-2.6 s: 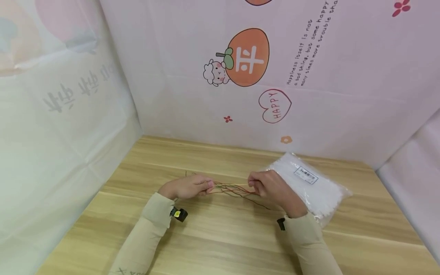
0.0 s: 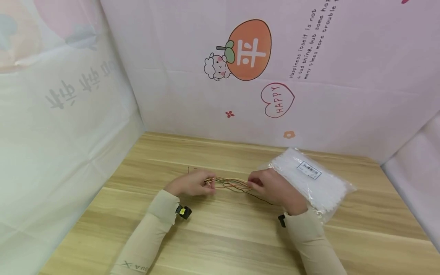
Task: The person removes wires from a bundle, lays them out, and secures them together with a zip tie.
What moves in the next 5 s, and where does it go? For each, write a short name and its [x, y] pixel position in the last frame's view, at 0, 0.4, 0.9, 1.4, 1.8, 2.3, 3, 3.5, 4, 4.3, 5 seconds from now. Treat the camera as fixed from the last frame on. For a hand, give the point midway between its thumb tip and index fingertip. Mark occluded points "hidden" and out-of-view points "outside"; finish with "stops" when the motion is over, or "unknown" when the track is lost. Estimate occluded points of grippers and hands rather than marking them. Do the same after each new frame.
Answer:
left hand: [218, 191] [225, 194] [233, 198] [233, 198] [229, 197] [223, 191] [210, 181] [205, 180] [201, 179] [199, 179] [193, 177]
right hand: [252, 185] [238, 191] [228, 196] [238, 193] [237, 191] [244, 180] [262, 179] [263, 179] [266, 178] [267, 179] [271, 183]

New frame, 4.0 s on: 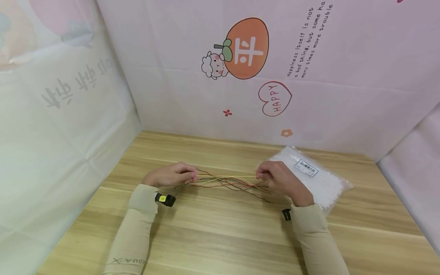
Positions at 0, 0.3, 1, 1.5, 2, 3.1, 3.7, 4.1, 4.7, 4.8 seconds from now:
left hand: [199, 179] [197, 178] [191, 177] [198, 175] [200, 177] [220, 183] stops
right hand: [264, 177] [265, 177] [269, 181] [267, 184] [268, 185] [286, 177] [300, 185] stops

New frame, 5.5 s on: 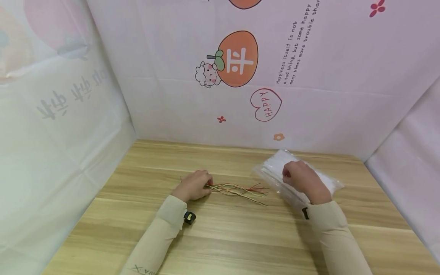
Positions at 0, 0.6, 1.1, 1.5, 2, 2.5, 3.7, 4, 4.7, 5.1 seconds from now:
white zip tie: hidden hidden [291, 154] [278, 153] [264, 177] [244, 191] [230, 200] [229, 198] stops
right hand: [290, 178] [292, 172] [297, 168] [294, 165] [276, 179] [253, 194] [241, 206] stops

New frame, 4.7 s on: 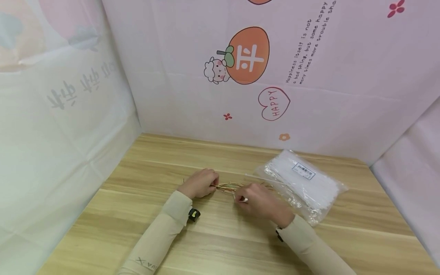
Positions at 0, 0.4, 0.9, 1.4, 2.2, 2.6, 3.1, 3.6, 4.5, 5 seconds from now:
left hand: [221, 188] [221, 187] [223, 190] [227, 179] [233, 178] [233, 178] [233, 177] [236, 173] [236, 178] [235, 178]
right hand: [245, 203] [244, 202] [240, 199] [239, 199] [241, 201] [241, 208] [235, 197] [235, 182] [235, 178] [234, 178]

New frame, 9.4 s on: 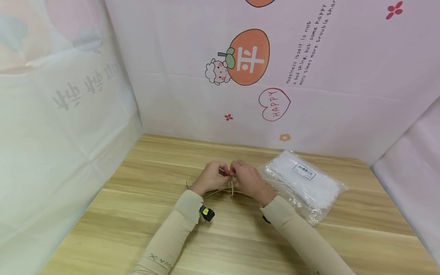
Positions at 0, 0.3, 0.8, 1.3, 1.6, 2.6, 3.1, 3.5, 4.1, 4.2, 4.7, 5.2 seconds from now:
bundle of thin colored wires: [229, 190] [229, 190] [228, 189] [230, 187] [231, 185] [230, 185] [229, 182] [230, 180] [228, 179] [229, 182] stops
white zip tie: [232, 186] [231, 184] [230, 180] [233, 172] [235, 167] [235, 166] [235, 165] [235, 158] [229, 157] [229, 164] [229, 161] [227, 167]
left hand: [236, 178] [235, 179] [234, 183] [233, 185] [234, 186] [233, 189] [231, 184] [232, 183] [227, 184] [227, 186] [214, 185] [203, 187]
right hand: [237, 175] [238, 173] [239, 167] [242, 156] [244, 149] [245, 146] [246, 161] [237, 181] [237, 183] [238, 185] [253, 188] [260, 189]

